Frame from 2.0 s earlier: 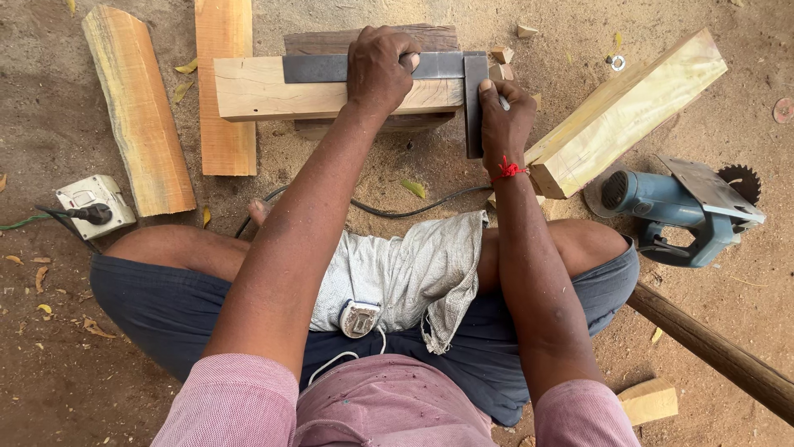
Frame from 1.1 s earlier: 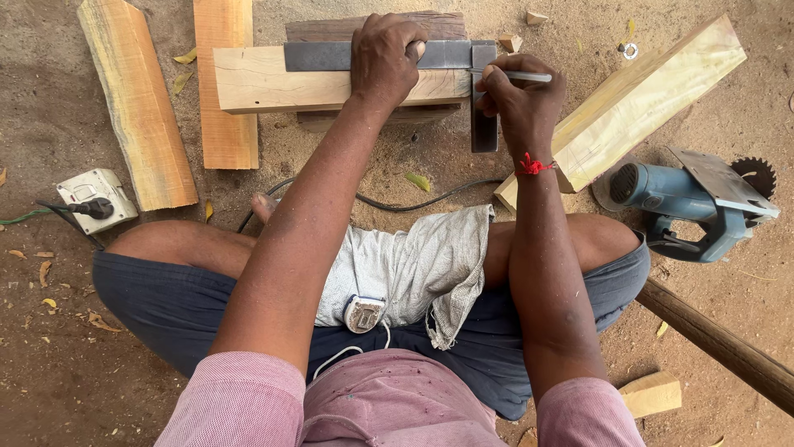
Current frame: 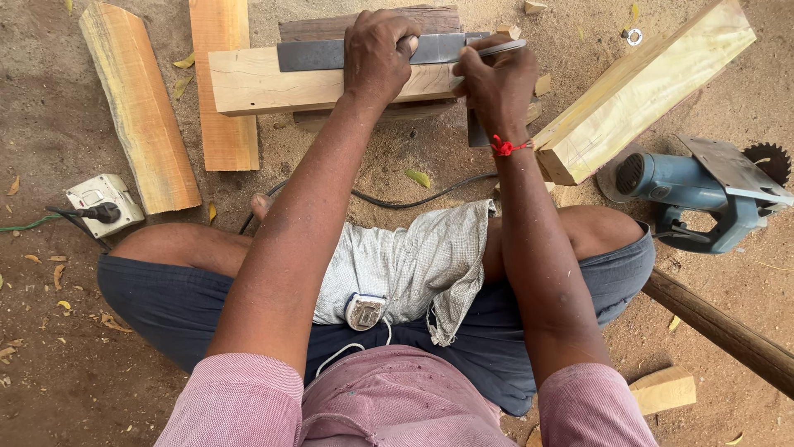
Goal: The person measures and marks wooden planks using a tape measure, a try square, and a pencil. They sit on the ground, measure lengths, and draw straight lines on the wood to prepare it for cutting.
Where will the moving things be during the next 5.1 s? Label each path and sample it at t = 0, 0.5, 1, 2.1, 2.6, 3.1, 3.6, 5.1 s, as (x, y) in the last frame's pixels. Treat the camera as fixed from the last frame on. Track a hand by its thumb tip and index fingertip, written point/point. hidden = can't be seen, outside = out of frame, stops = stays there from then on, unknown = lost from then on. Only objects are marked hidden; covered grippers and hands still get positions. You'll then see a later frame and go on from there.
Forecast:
metal try square: (428, 48) (448, 65) (452, 67) (447, 65) (447, 66) (445, 66) (450, 49) (420, 88)
grey pen: (499, 48) (527, 97) (507, 142) (502, 60) (505, 53) (505, 57) (502, 99) (524, 94)
left hand: (412, 39)/(413, 39) (422, 50)/outside (459, 100)/(432, 6) (460, 105)/(433, 14) (463, 105)/(433, 13) (461, 102)/(432, 10) (470, 72)/(433, 1) (452, 55)/(425, 22)
right hand: (468, 46)/(465, 49) (494, 89)/(491, 100) (485, 120)/(476, 130) (491, 53)/(481, 46) (490, 46)/(480, 42) (487, 50)/(479, 50) (476, 91)/(477, 92) (504, 69)/(495, 68)

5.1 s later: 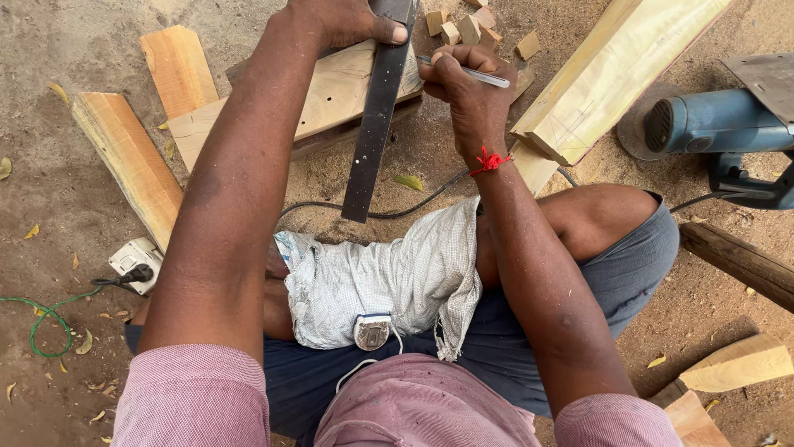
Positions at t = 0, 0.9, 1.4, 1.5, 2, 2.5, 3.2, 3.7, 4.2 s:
pale wooden block with nail holes: (310, 101) (310, 101) (310, 101) (310, 101) (310, 101) (310, 101) (310, 101) (286, 112) (564, 74)
metal try square: (383, 87) (391, 93) (392, 90) (391, 90) (392, 90) (390, 87) (354, 93) (318, 384) (344, 368)
grey pen: (478, 76) (469, 70) (470, 71) (471, 70) (465, 69) (458, 66) (527, 51) (571, 26) outside
left hand: (403, 43)/(372, 13) (407, 38)/(375, 26) (409, 38)/(378, 27) (408, 38)/(377, 26) (411, 37)/(376, 21) (407, 35)/(378, 24) (340, 66)/(307, 48) (263, 380)/(254, 391) (242, 345)/(241, 348)
right hand: (443, 56)/(437, 55) (437, 53)/(432, 48) (435, 54)/(430, 52) (439, 53)/(434, 52) (434, 51)/(430, 49) (428, 53)/(423, 63) (469, 30)/(463, 25) (325, 139)/(303, 81) (554, 2)/outside

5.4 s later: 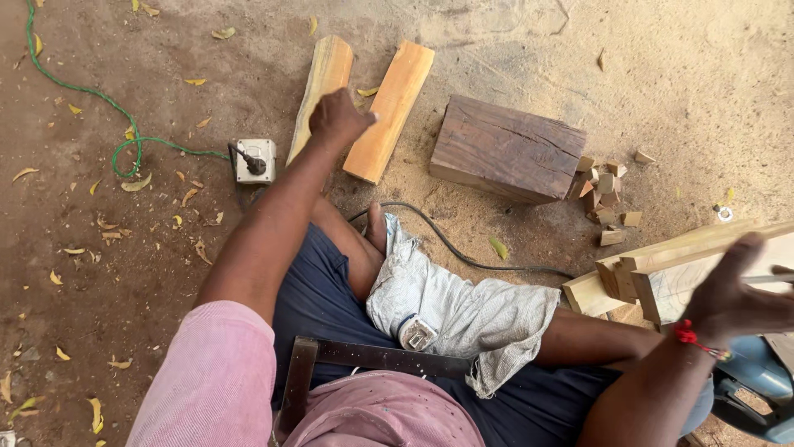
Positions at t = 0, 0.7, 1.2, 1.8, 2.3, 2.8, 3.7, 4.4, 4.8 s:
orange squared wooden plank: (390, 112) (467, 95) (533, 156) (519, 168) (518, 156) (511, 137) (523, 129) (522, 119) (522, 119)
grey pen: (767, 278) (740, 236) (721, 228) (675, 202) (689, 197) (658, 185) (629, 178) (668, 192) (655, 185)
small silver tape measure: (417, 334) (417, 334) (417, 334) (417, 334) (417, 334) (417, 334) (417, 334) (424, 307) (424, 301)
left hand: (373, 120)/(343, 103) (448, 135)/(437, 116) (514, 182)/(505, 163) (533, 189)/(549, 175) (529, 166)/(544, 143) (515, 149)/(524, 118) (528, 180)/(530, 139) (422, 338)/(434, 313) (436, 318)/(422, 304)
right hand: (736, 240)/(777, 247) (708, 218)/(765, 204) (686, 204)/(740, 194) (638, 182)/(686, 164) (668, 182)/(684, 170) (636, 178)/(647, 163) (619, 165)/(620, 152) (655, 168)/(659, 156) (643, 162)/(646, 151)

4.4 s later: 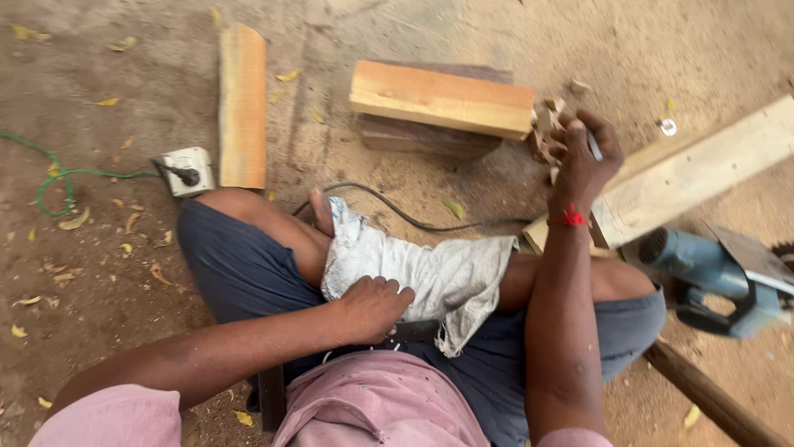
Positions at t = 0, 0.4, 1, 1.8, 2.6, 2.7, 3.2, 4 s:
grey pen: (593, 145) (579, 140) (506, 118) (561, 100) (538, 117) (543, 113) (602, 104) (566, 117)
small silver tape measure: (387, 302) (386, 296) (457, 117) (452, 79) (477, 103) stops
left hand: (387, 333)/(395, 305) (397, 309)/(382, 298) (488, 138)/(450, 109) (467, 89)/(449, 79) (481, 108)/(465, 90) (482, 107)/(465, 88) (483, 104)/(477, 77) (494, 107)/(480, 82)
right hand: (577, 124)/(579, 113) (563, 120)/(564, 108) (471, 120)/(467, 101) (530, 89)/(545, 84) (510, 105)/(525, 104) (523, 95)/(532, 100) (575, 85)/(568, 85) (537, 116)/(534, 111)

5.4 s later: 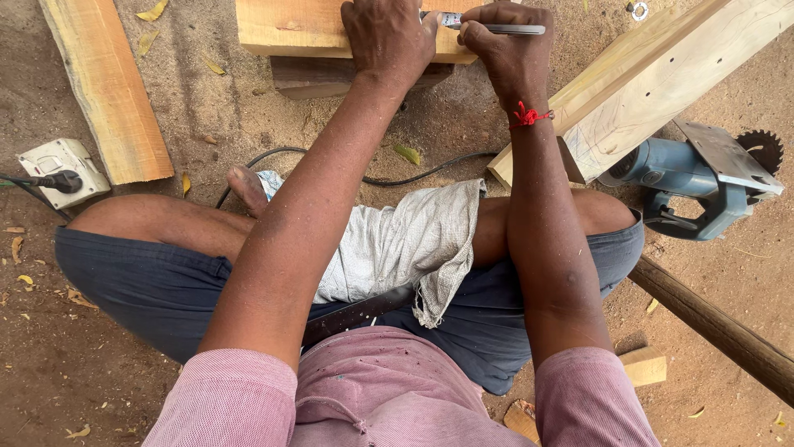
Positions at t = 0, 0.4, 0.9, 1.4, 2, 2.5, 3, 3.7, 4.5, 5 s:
metal try square: (345, 319) (345, 319) (345, 319) (345, 319) (345, 319) (345, 319) (279, 348) (342, 38) (397, 49) (403, 49)
grey pen: (504, 29) (502, 29) (504, 36) (520, 36) (508, 73) (503, 88) (530, 55) (484, 42) (454, 43) (476, 28)
small silver tape measure: (422, 16) (425, 15) (396, 11) outside (402, 75) (375, 180) (353, 265) stops
left hand: (437, 18)/outside (439, 18)/outside (392, 10)/outside outside (400, 83)/(383, 74) (364, 281)/(359, 262) (247, 402)/(207, 403) outside (393, 27)/outside (400, 23)/outside
right hand: (468, 23)/(464, 17) (470, 33)/(466, 25) (476, 19)/(484, 16) (485, 15)/(490, 23) (454, 72)/(460, 72) (447, 80)/(454, 74) (490, 42)/(495, 32) (459, 25)/(454, 14) (429, 24)/(431, 16) outside

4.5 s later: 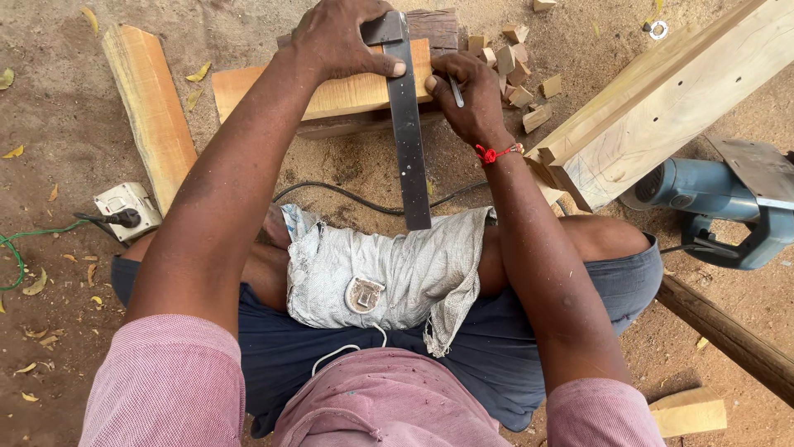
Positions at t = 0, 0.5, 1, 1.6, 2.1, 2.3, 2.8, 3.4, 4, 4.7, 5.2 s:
metal try square: (403, 99) (409, 99) (409, 102) (417, 102) (417, 101) (416, 105) (400, 22) (436, 87) (422, 100) stops
grey pen: (455, 91) (473, 77) (452, 62) (449, 32) (460, 53) (439, 11) (519, 81) (519, 119) (502, 135) (458, 64) (474, 51)
left hand: (399, 82)/(380, 11) (405, 77)/(377, 41) (407, 79)/(377, 32) (411, 73)/(382, 16) (413, 73)/(383, 10) (412, 74)/(383, 21) (366, 6)/(350, 0) (421, 81)/(417, 72) (406, 114)/(401, 89) (405, 109)/(397, 83) (406, 106)/(397, 83)
right hand: (430, 76)/(433, 69) (451, 54)/(444, 44) (429, 51)/(429, 46) (433, 55)/(438, 61) (433, 62)/(438, 68) (424, 21)/(430, 35) (487, 64)/(483, 48) (503, 102)/(498, 102) (484, 119)/(483, 113) (446, 56)/(451, 74) (450, 52)/(456, 72)

